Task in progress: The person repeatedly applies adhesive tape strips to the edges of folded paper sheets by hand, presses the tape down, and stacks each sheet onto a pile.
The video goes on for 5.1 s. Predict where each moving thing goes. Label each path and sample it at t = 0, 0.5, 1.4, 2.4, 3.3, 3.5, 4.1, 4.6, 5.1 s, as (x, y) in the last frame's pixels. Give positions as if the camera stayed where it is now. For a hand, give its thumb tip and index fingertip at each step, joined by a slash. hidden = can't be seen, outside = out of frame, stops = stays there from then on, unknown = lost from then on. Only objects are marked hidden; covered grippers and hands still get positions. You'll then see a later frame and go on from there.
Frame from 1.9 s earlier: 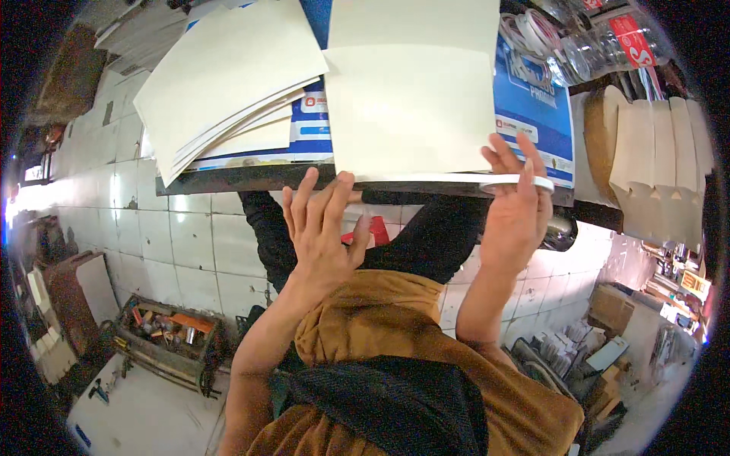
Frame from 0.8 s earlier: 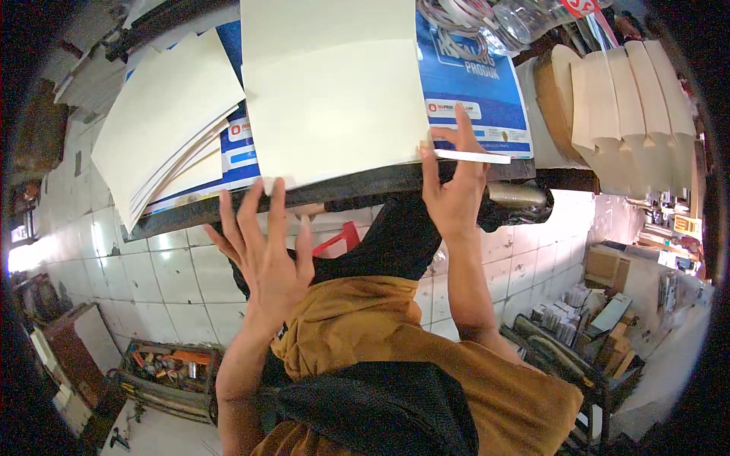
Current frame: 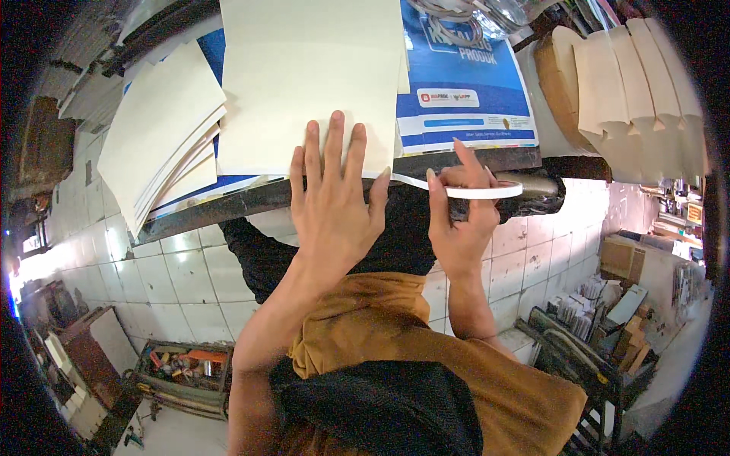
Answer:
white tape roll: (482, 189) (558, 259) (509, 201) (367, 173) (445, 157) (501, 134) (481, 130) (464, 141) (471, 170)
cream folded paper sheet: (310, 105) (336, 153) (162, 122) stops
cream folded paper sheet: (313, 17) (313, 17) (318, 63) (315, 113) (323, 114) (327, 109) (329, 110) (321, 101) (315, 101)
left hand: (379, 175)/(357, 128) (372, 213)/(383, 163) (373, 150)/(335, 92) (320, 226)/(247, 169) (315, 227)/(271, 193) (313, 228)/(280, 191) (306, 229)/(277, 193) (280, 208)/(245, 170) (386, 169)/(365, 120)
right hand: (434, 179)/(456, 145) (525, 230)/(545, 222) (496, 183)/(517, 146) (309, 175)/(310, 131) (438, 133)/(427, 104) (457, 130)/(478, 97) (441, 137)/(448, 108) (424, 153)/(426, 121) (428, 176)/(436, 148)

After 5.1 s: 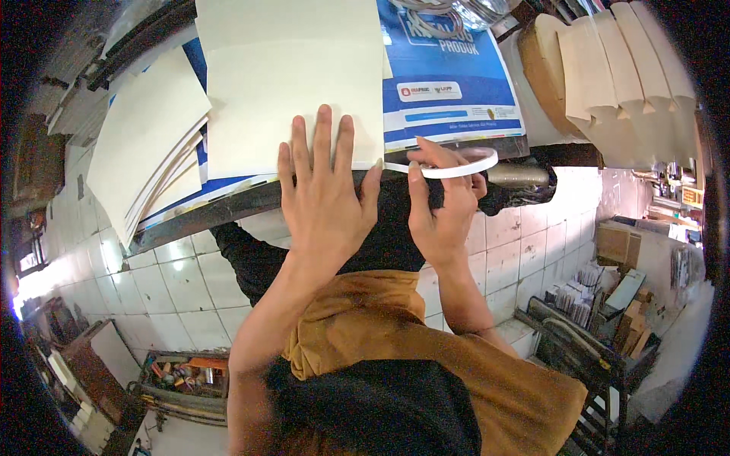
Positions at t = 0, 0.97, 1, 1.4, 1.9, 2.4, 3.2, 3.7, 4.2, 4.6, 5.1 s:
white tape roll: (456, 163) (487, 199) (486, 197) (480, 181) (358, 185) (336, 178) (378, 139) (479, 126) (464, 131) (461, 131) (427, 165)
cream folded paper sheet: (295, 103) (106, 105) (124, 109) (145, 136) stops
cream folded paper sheet: (287, 18) (287, 18) (287, 18) (290, 43) (294, 106) (293, 105) (297, 107) (302, 106) (303, 103) (302, 103) (286, 104)
left hand: (370, 167)/(346, 119) (122, 161)/(112, 124) (142, 152)/(135, 106) (308, 122)/(283, 76) (285, 214)/(245, 166) (280, 214)/(239, 173) (292, 221)/(249, 196) (291, 219)/(264, 187) (285, 222)/(260, 190) (284, 222)/(262, 189) (337, 163)/(312, 113)
right hand: (413, 172)/(419, 142) (500, 190)/(495, 169) (496, 191)/(491, 169) (474, 173)/(475, 144) (292, 182)/(284, 147) (283, 172)/(266, 140) (317, 149)/(327, 109) (435, 115)/(441, 95) (420, 118)/(419, 94) (417, 118)/(416, 94) (379, 151)/(379, 139)

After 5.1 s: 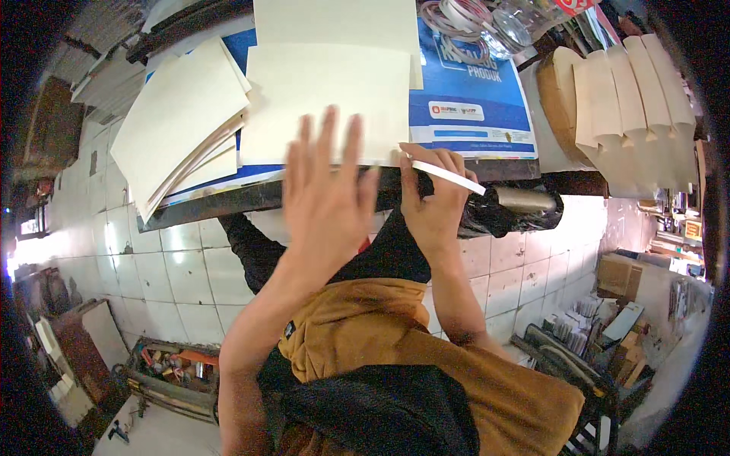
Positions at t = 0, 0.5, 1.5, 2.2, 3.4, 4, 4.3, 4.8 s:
white tape roll: (448, 177) (475, 180) (515, 202) (486, 178) (384, 178) (490, 132) (488, 134) (480, 141)
cream folded paper sheet: (327, 105) (331, 107) (178, 74) (179, 116) stops
cream folded paper sheet: (334, 22) (334, 22) (334, 22) (339, 107) stops
left hand: (368, 166)/(350, 117) (395, 169)/(377, 128) (219, 134)/(233, 86) (374, 194)/(344, 136) (329, 224)/(284, 189) (329, 223)/(302, 186) (328, 222)/(299, 185) (320, 221)/(287, 178)
right hand: (406, 160)/(407, 148) (432, 166)/(438, 152) (535, 201)/(533, 174) (436, 162)/(449, 143) (326, 185)/(331, 151) (451, 126)/(459, 107) (447, 131)/(449, 112) (442, 140)/(441, 125)

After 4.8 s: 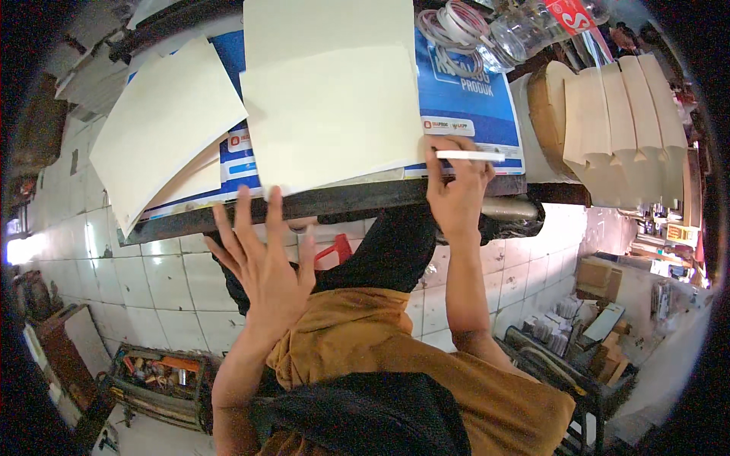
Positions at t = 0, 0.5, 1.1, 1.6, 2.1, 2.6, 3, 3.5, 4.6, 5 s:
white tape roll: (470, 156) (475, 183) (474, 242) (498, 223) (504, 215) (436, 172) (380, 177) (382, 177) (486, 155) (480, 153)
cream folded paper sheet: (333, 116) (321, 118) (322, 121) (291, 151) (162, 123) stops
cream folded paper sheet: (327, 24) (327, 24) (327, 24) (327, 24) (327, 24) (336, 124) (335, 124) (335, 127) (338, 124) (338, 121)
left hand: (307, 235)/(274, 192) (384, 181)/(364, 136) (390, 183)/(363, 135) (255, 163)/(239, 95) (287, 122)/(279, 64) (324, 224)/(278, 155) (319, 229)/(280, 178) (320, 242)/(254, 204) (322, 239)/(293, 199) (321, 238)/(292, 199)
right hand: (431, 154)/(431, 139) (440, 183)/(445, 166) (432, 206)/(440, 194) (527, 224)/(525, 197) (522, 210)/(523, 185) (380, 179)/(389, 150) (319, 189)/(322, 165) (329, 184)/(331, 165) (445, 150)/(450, 137) (444, 152)/(447, 140)

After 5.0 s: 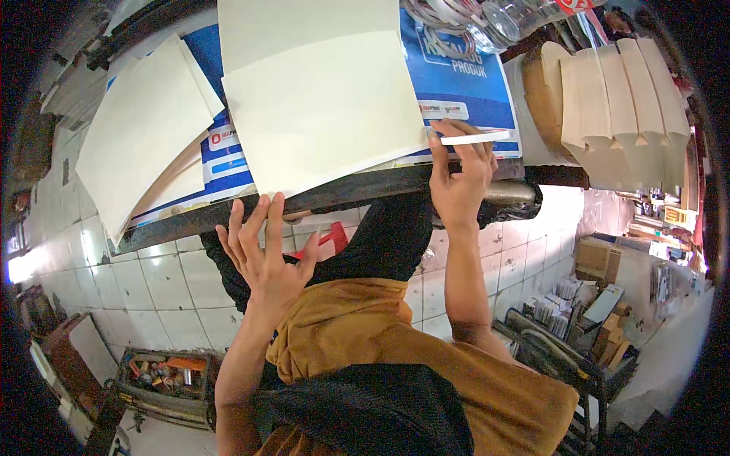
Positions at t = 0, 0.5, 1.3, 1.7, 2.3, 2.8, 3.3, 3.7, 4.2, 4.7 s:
white tape roll: (474, 138) (447, 167) (469, 219) (495, 209) (485, 208) (449, 189) (356, 181) (358, 180) (430, 162) (468, 146)
cream folded paper sheet: (323, 111) (311, 105) (309, 110) (336, 156) (138, 134) stops
cream folded paper sheet: (308, 21) (308, 21) (308, 21) (308, 21) (308, 21) (316, 112) (311, 117) (311, 119) (317, 115) (319, 117)
left hand: (312, 232)/(279, 195) (285, 200)/(240, 159) (382, 181)/(352, 126) (360, 218)/(387, 172) (242, 129)/(224, 64) (342, 206)/(298, 146) (299, 216)/(237, 173) (294, 233)/(238, 208) (306, 225)/(271, 195) (299, 228)/(271, 195)
right hand: (437, 137)/(439, 125) (402, 168)/(406, 155) (423, 190)/(429, 186) (525, 214)/(511, 174) (491, 200)/(489, 176) (392, 172)/(406, 147) (299, 186)/(293, 158) (301, 185)/(297, 156) (401, 148)/(404, 118) (424, 145)/(431, 128)

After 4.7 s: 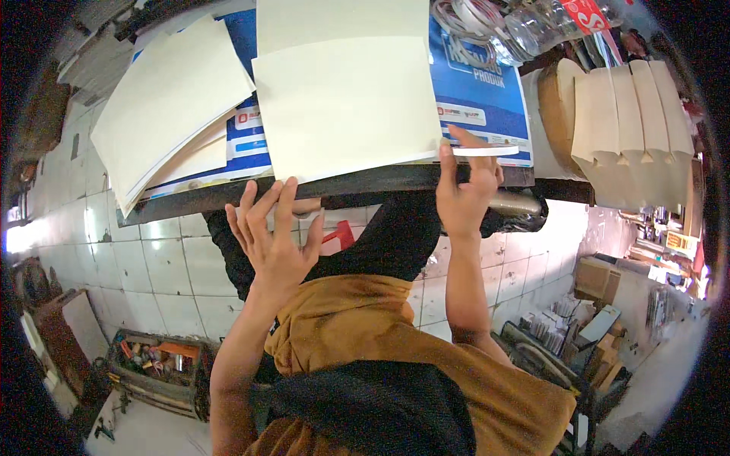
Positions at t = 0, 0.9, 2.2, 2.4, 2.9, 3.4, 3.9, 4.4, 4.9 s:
white tape roll: (486, 150) (451, 177) (509, 234) (494, 220) (498, 199) (375, 174) (377, 171) (433, 162) (493, 145)
cream folded paper sheet: (348, 108) (332, 105) (425, 70) (176, 44) (168, 101) stops
cream folded paper sheet: (342, 19) (342, 19) (342, 19) (342, 19) (348, 82) (338, 105) (335, 103) (343, 100) (348, 100)
left hand: (315, 216)/(292, 179) (348, 174)/(317, 120) (325, 155)/(330, 93) (191, 95)/(210, 54) (371, 159)/(348, 104) (316, 208)/(268, 158) (319, 217)/(262, 181) (324, 211)/(282, 173) (318, 211)/(294, 173)
right hand: (444, 147)/(452, 130) (398, 172)/(402, 164) (501, 216)/(508, 199) (499, 215)/(495, 191) (465, 177)/(476, 164) (311, 173)/(308, 141) (322, 164)/(319, 135) (392, 150)/(404, 123) (453, 139)/(461, 124)

